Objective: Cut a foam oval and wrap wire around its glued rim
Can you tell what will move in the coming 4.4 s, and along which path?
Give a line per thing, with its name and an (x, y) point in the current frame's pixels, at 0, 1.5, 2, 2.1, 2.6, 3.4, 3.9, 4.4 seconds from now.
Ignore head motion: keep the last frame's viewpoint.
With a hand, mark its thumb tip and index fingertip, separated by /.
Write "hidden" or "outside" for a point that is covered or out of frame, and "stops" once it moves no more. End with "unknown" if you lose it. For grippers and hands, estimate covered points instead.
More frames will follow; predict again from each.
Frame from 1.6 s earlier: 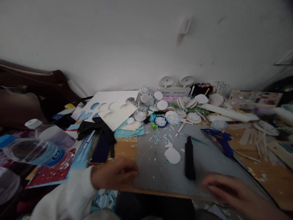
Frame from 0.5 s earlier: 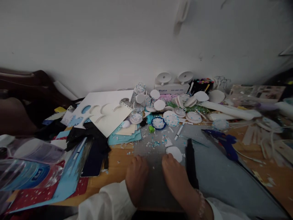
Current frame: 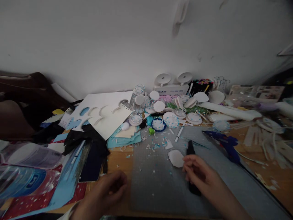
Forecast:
thin silver wire: hidden (160, 180) (154, 154) (158, 157) (160, 174) (166, 186) (167, 188) (166, 191)
left hand: (125, 186)/(123, 191) (139, 154)/(141, 159) (94, 128)/(95, 129) (106, 139)/(108, 140) (154, 177)/(152, 200) (166, 182)/(166, 196) (167, 184)/(165, 195) (165, 183)/(162, 202)
right hand: (186, 167)/(183, 164) (172, 201)/(173, 214) unknown

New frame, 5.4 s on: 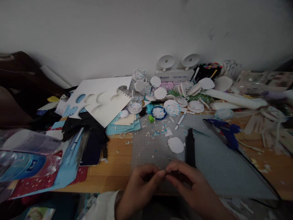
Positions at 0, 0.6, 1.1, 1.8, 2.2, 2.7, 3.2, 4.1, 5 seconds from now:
thin silver wire: (166, 174) (164, 173) (163, 168) (171, 204) outside outside (161, 190) (168, 181) (169, 181)
left hand: (165, 170)/(162, 184) (164, 168)/(161, 185) (161, 168)/(161, 175) (171, 197)/(171, 207) outside/(175, 219) outside (161, 186)/(157, 205) (164, 185)/(164, 191) (161, 193)/(167, 185)
right hand: (167, 174)/(164, 177) (167, 173)/(166, 177) (173, 173)/(165, 175) (176, 189)/(172, 198) (175, 205)/(174, 215) outside (175, 203)/(165, 196) (181, 181)/(173, 178) (175, 179)/(179, 190)

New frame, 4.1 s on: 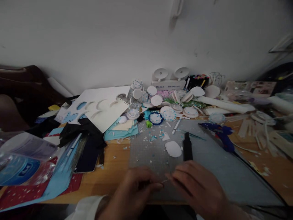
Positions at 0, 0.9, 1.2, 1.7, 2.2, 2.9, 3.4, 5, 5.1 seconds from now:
thin silver wire: (165, 181) (166, 181) (160, 185) (159, 180) (157, 176) (159, 176) (163, 184) (158, 186) (157, 185)
left hand: (161, 186)/(162, 193) (158, 194)/(163, 186) (157, 184)/(151, 195) (157, 177)/(151, 194) (148, 182)/(149, 169) (153, 189)/(154, 189) (153, 186)/(156, 194) (145, 186)/(145, 192) (150, 191)/(145, 197)
right hand: (177, 179)/(170, 177) (172, 178)/(176, 190) (175, 190)/(164, 192) (176, 188)/(167, 187) (176, 183)/(166, 180) (170, 184)/(166, 177) (175, 178)/(173, 186) (169, 189)/(167, 191) (179, 188)/(166, 184)

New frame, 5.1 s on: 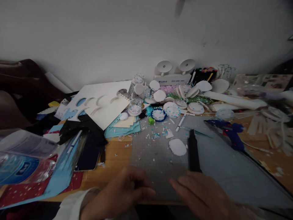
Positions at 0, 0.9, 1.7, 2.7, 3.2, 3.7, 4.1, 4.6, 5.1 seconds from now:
thin silver wire: (162, 186) (165, 194) (166, 190) (154, 183) (156, 185) (117, 174) (106, 167) (104, 164) (109, 162)
black utility knife: (194, 153) (194, 153) (194, 153) (194, 153) (194, 153) (194, 153) (194, 153) (194, 153) (198, 142)
left hand: (154, 193)/(148, 199) (161, 200)/(152, 211) (160, 202)/(151, 212) (146, 186)/(150, 196) (158, 192)/(151, 202) (149, 182)/(156, 184) (149, 181)/(150, 193) (150, 187)/(151, 201) outside/(149, 217)
right hand: (187, 191)/(172, 186) (190, 200)/(175, 203) (196, 194)/(175, 188) (182, 192)/(178, 189) (195, 193)/(179, 187) (189, 185)/(186, 192) (190, 189)/(180, 182) (185, 187)/(187, 194) (208, 151)/(201, 143)

